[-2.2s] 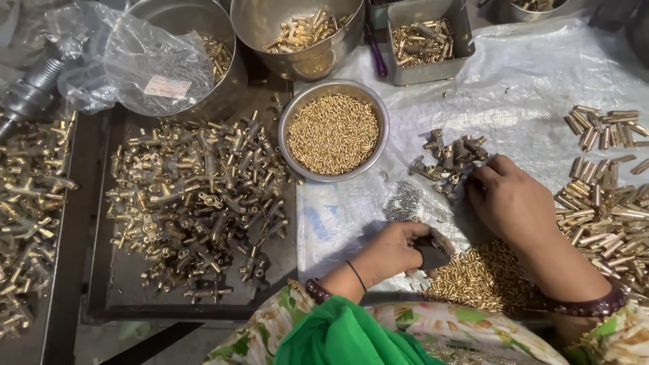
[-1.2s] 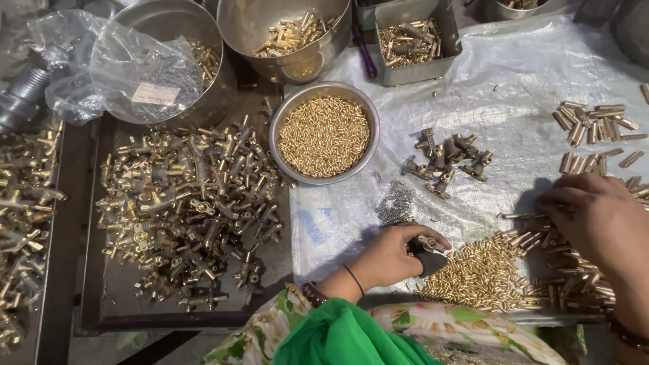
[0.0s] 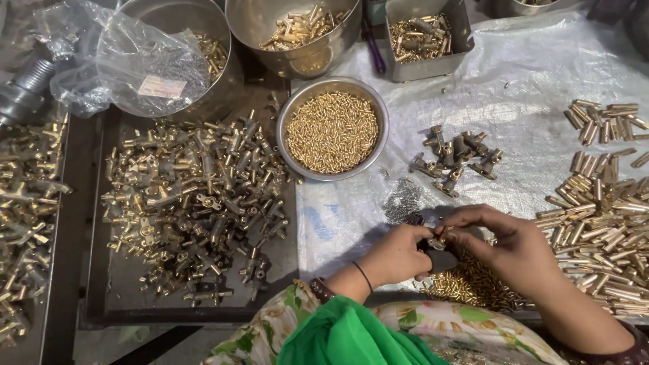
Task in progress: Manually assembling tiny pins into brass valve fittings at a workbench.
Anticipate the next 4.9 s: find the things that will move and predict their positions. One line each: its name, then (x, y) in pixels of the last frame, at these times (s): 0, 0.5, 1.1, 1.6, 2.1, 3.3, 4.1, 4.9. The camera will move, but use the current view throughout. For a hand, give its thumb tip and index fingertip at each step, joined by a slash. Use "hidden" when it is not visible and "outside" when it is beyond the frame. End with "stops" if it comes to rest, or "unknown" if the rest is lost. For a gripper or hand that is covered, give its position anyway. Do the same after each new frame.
brass valve fitting: (433, 243) (387, 240) (394, 240) (403, 254) (392, 249) hidden hidden hidden
brass valve fitting: (449, 181) (449, 181) (449, 181) (449, 181) (450, 180) (429, 244) (419, 238) (423, 238)
left hand: (431, 263)/(442, 249) (389, 215)/(409, 217) (388, 200)/(408, 227) (406, 220)/(420, 232) (406, 221)/(416, 239) (433, 257)/(444, 249) (418, 254)/(438, 243) (418, 258)/(444, 247)
right hand: (458, 238)/(449, 224) (451, 232)/(444, 218) (433, 229)/(436, 218) (424, 243)/(424, 230) (447, 214)/(454, 178) (459, 219)/(451, 211) (570, 148)/(583, 147) (541, 192)/(548, 173)

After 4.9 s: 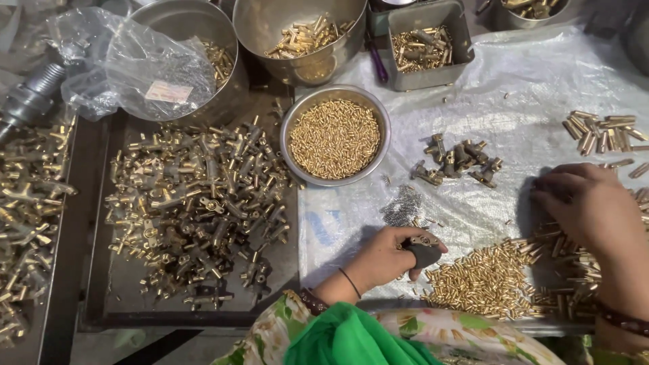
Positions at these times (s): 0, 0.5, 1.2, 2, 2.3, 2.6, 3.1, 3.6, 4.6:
brass valve fitting: (423, 241) (422, 237) (423, 239) (391, 240) (390, 233) (400, 237) (402, 239) (398, 233) hidden
left hand: (417, 261)/(444, 250) (424, 254)/(439, 248) (420, 256)/(433, 248) (392, 217)/(411, 226) (387, 204)/(408, 227) (395, 209)/(410, 221) (399, 215)/(414, 222) (390, 203)/(415, 225) (427, 257)/(445, 241)
right hand: (541, 197)/(548, 178) (452, 229)/(444, 218) (440, 231)/(436, 224) (435, 234)/(430, 215) (442, 220)/(439, 206) (421, 233)/(421, 220) (420, 236)/(419, 224) (424, 237)/(426, 222) (433, 178)/(440, 162)

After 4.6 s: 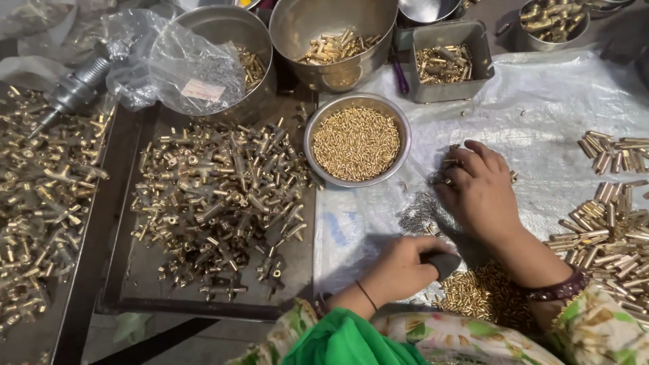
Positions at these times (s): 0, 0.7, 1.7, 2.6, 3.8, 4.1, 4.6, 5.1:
brass valve fitting: (440, 179) (420, 180) (423, 245) (421, 250) (427, 250) (432, 247) (431, 248) (420, 247)
brass tube: hidden hidden hidden hidden hidden (454, 236) (440, 242) hidden
left hand: (432, 264)/(450, 249) (403, 246)/(418, 228) (426, 264)/(435, 244) (424, 263)/(424, 250) (426, 271)/(453, 261) (426, 268)/(450, 256) (433, 269)/(436, 258) (426, 230)/(437, 250)
right hand: (440, 187)/(448, 172) (406, 182)/(406, 171) (445, 250)/(439, 235) (449, 267)/(432, 245) (636, 200)/(630, 202) (472, 238)/(464, 223) (451, 247)/(444, 235) (461, 241)/(457, 222)

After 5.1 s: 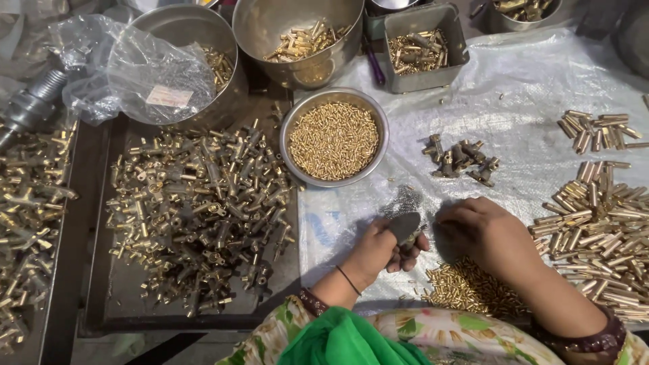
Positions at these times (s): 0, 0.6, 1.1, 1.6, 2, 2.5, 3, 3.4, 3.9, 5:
brass valve fitting: (484, 171) (484, 171) (484, 171) (484, 171) (484, 171) (485, 175) (411, 217) (423, 234) (408, 247) (411, 245)
left hand: (413, 226)/(425, 246) (399, 206)/(413, 234) (394, 214)/(404, 234) (398, 221)/(411, 229) (403, 224)/(416, 234) (408, 228)/(423, 238) (418, 241)/(423, 198) (423, 250)/(423, 215) (417, 257)/(425, 229) (433, 262)/(442, 254)
right hand: (448, 235)/(444, 216) (436, 246)/(429, 224) (420, 245)/(417, 233) (417, 249)/(420, 235) (419, 251)/(423, 235) (483, 186)/(490, 169) (428, 260)/(429, 233) (450, 232)/(450, 218) (442, 257)/(427, 240) (563, 155)/(560, 152)

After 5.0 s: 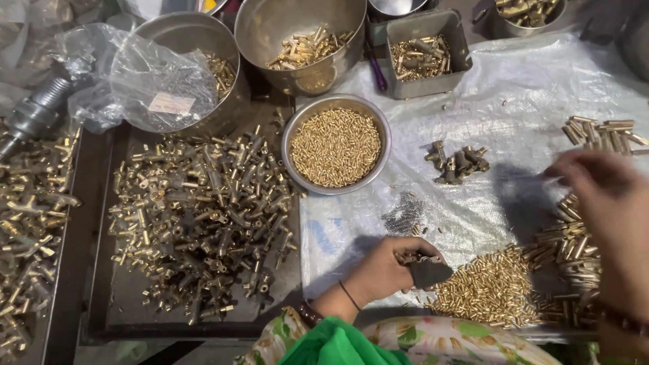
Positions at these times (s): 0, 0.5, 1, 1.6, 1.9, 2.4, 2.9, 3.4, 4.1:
brass valve fitting: (412, 257) (418, 260) (420, 264) (420, 265) (419, 263) (411, 258) (402, 253) (410, 258) (415, 278)
left hand: (434, 272)/(443, 263) (426, 276)/(437, 260) (429, 276)/(431, 255) (425, 279)/(433, 257) (429, 276)/(433, 262) (430, 272)/(439, 268) (400, 223)/(419, 248) (406, 226)/(421, 249) (419, 255)/(435, 262)
right hand: (564, 165)/(560, 161) (455, 261)/(440, 249) (455, 254)/(441, 248) (444, 259)/(434, 248) (440, 258)/(431, 247) (443, 257)/(428, 253) (450, 282)/(440, 265) (435, 258)/(433, 246) (475, 172)/(472, 155)

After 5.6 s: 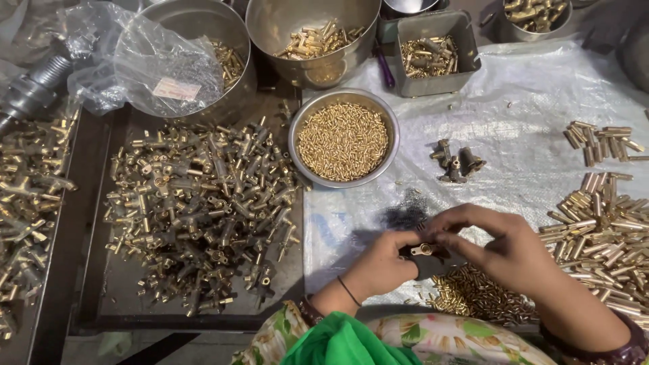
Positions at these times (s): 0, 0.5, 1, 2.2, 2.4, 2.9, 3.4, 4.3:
brass valve fitting: (425, 249) (428, 245) (424, 253) (427, 249) (425, 249) (424, 248) (416, 262) (401, 236)
left hand: (432, 265)/(439, 253) (429, 262)/(444, 247) (422, 272)/(444, 261) (424, 268)/(426, 248) (425, 266)/(429, 254) (420, 266)/(432, 247) (423, 241)/(438, 249) (384, 201)/(409, 226)
right hand: (445, 245)/(434, 227) (484, 209)/(479, 194) (583, 141)/(593, 139) (447, 238)/(432, 232) (442, 248)/(431, 235) (440, 248)/(430, 232) (440, 251)/(427, 222) (435, 234)/(429, 217)

